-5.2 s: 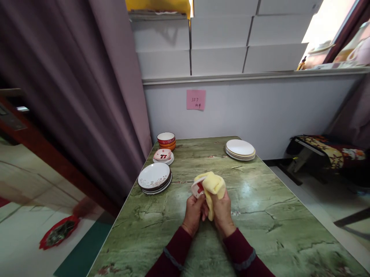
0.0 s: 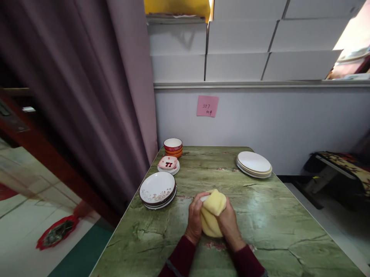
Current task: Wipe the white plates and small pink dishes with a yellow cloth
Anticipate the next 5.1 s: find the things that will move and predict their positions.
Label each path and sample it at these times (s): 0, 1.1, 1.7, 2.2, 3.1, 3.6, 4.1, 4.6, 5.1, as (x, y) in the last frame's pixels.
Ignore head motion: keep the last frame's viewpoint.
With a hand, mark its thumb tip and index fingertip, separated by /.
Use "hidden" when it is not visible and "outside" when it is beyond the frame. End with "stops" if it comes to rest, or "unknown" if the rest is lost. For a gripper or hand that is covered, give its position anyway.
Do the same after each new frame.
yellow cloth: (213, 212) (214, 209) (207, 221) (215, 217) (214, 202) (212, 196) (217, 192) (232, 158) (207, 181)
small pink square dish with red scarf pattern: (205, 199) (205, 196) (205, 211) (207, 200) (211, 183) (209, 182) (201, 188) (211, 182) (203, 191)
left hand: (201, 199)/(209, 196) (201, 205)/(209, 200) (199, 213)/(199, 215) (222, 212)/(214, 219) (206, 188)/(210, 189) (204, 186)/(207, 185) (207, 185)/(208, 176) (199, 170)/(210, 170) (198, 165)/(214, 168)
right hand: (210, 206)/(217, 194) (216, 210)/(215, 206) (206, 218)/(205, 206) (210, 215)/(209, 204) (217, 194)/(215, 184) (216, 190)/(211, 177) (218, 181)/(218, 173) (228, 166)/(240, 152) (212, 195)/(206, 178)

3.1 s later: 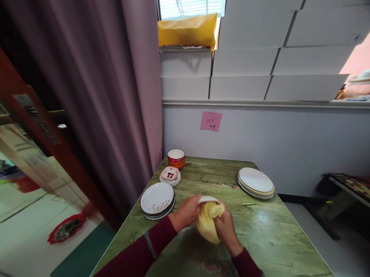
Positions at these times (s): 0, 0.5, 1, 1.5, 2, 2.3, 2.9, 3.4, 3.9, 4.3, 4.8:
yellow cloth: (209, 220) (208, 214) (212, 211) (227, 180) (203, 199) (207, 202) (205, 200) (221, 219) (213, 223) (230, 216) (200, 199)
small pink square dish with red scarf pattern: (208, 200) (206, 200) (197, 205) (207, 200) (198, 209) (199, 208) (200, 207) (197, 196) (199, 197) (201, 198) (203, 199)
left hand: (202, 205)/(206, 207) (201, 203)/(204, 202) (202, 204)/(205, 194) (197, 187)/(208, 187) (196, 182)/(211, 187) (200, 184)/(212, 188) (201, 185)/(206, 190) (193, 181)/(204, 187) unknown
right hand: (213, 212)/(211, 201) (212, 209)/(208, 194) (214, 200)/(215, 192) (223, 187)/(235, 174) (206, 214)/(201, 197) (211, 211)/(205, 195) (208, 209)/(199, 195) (223, 204)/(211, 198) (210, 205)/(210, 190) (235, 215)/(221, 201) (215, 208)/(200, 197)

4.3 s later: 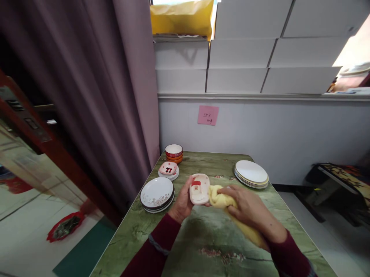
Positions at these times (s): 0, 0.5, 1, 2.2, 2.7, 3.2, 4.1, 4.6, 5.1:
yellow cloth: (228, 205) (200, 190) (224, 197) (222, 188) (222, 197) (209, 195) (192, 192) (212, 185) (207, 204)
small pink square dish with red scarf pattern: (200, 189) (202, 190) (204, 191) (209, 186) (194, 185) (199, 199) (198, 194) (197, 192) (192, 185)
right hand: (232, 204)/(219, 192) (214, 198)/(199, 188) (225, 195)/(215, 181) (217, 191)/(225, 183) (219, 200)/(222, 185) (201, 176)/(201, 174) (196, 200)/(190, 187) (202, 170)/(202, 174) (210, 189)/(206, 182)

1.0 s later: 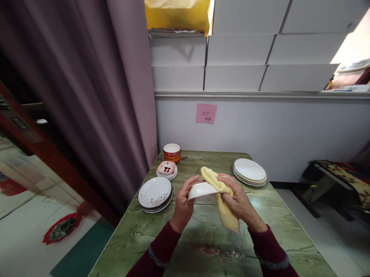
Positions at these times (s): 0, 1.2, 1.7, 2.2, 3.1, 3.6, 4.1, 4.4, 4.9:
yellow cloth: (223, 197) (221, 187) (221, 197) (208, 195) (190, 192) (210, 185) (206, 204) (202, 213) (215, 204)
small pink square dish with red scarf pattern: (202, 192) (207, 186) (193, 185) (197, 199) (196, 195) (196, 192) (190, 185) (190, 183) (196, 183)
left hand: (198, 191)/(199, 178) (196, 181)/(201, 176) (175, 172)/(193, 170) (192, 177)/(205, 177) unknown
right hand: (224, 194)/(213, 181) (215, 191)/(224, 183) (218, 200)/(221, 185) (200, 176)/(199, 174) (194, 201)/(188, 188) (201, 170)/(201, 174) (208, 189)/(205, 182) (203, 197)/(202, 189) (218, 184)/(215, 180)

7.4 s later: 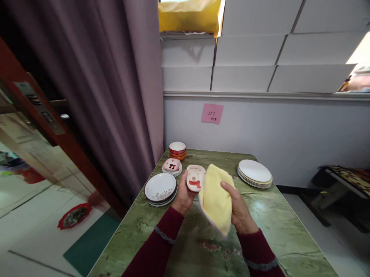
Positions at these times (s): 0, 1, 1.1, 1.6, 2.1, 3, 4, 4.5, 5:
yellow cloth: (216, 198) (208, 201) (207, 197) (221, 183) (225, 190) (223, 205) (219, 192) (217, 213) (215, 201)
small pink square dish with red scarf pattern: (195, 178) (205, 181) (204, 181) (202, 194) (203, 190) (203, 189) (209, 191) (196, 185) (202, 201)
left hand: (188, 170)/(197, 169) (200, 178)/(205, 177) (198, 177)/(203, 177) (198, 175)/(212, 187) (202, 177)/(209, 184) (197, 178)/(206, 180) (210, 184)/(212, 176) (192, 176)/(195, 175) (209, 199)/(204, 177)
right hand: (221, 183)/(215, 180) (209, 204)/(200, 193) (211, 203)/(200, 197) (217, 194)/(206, 188) (213, 194)/(207, 187) (223, 194)/(218, 180) (224, 195)/(220, 181) (222, 218)/(210, 208) (223, 212)/(209, 194)

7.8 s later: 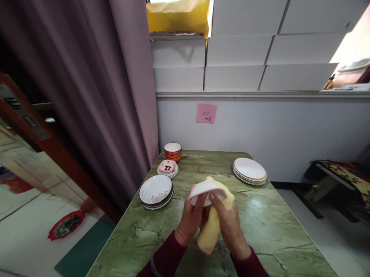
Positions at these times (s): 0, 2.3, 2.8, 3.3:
yellow cloth: (214, 217) hidden hidden (216, 231)
small pink square dish with red scarf pattern: (206, 193) (167, 166) stops
left hand: (206, 192)/(207, 190) (164, 162)/(161, 161) (163, 164)/(160, 162) (167, 161)/(164, 159)

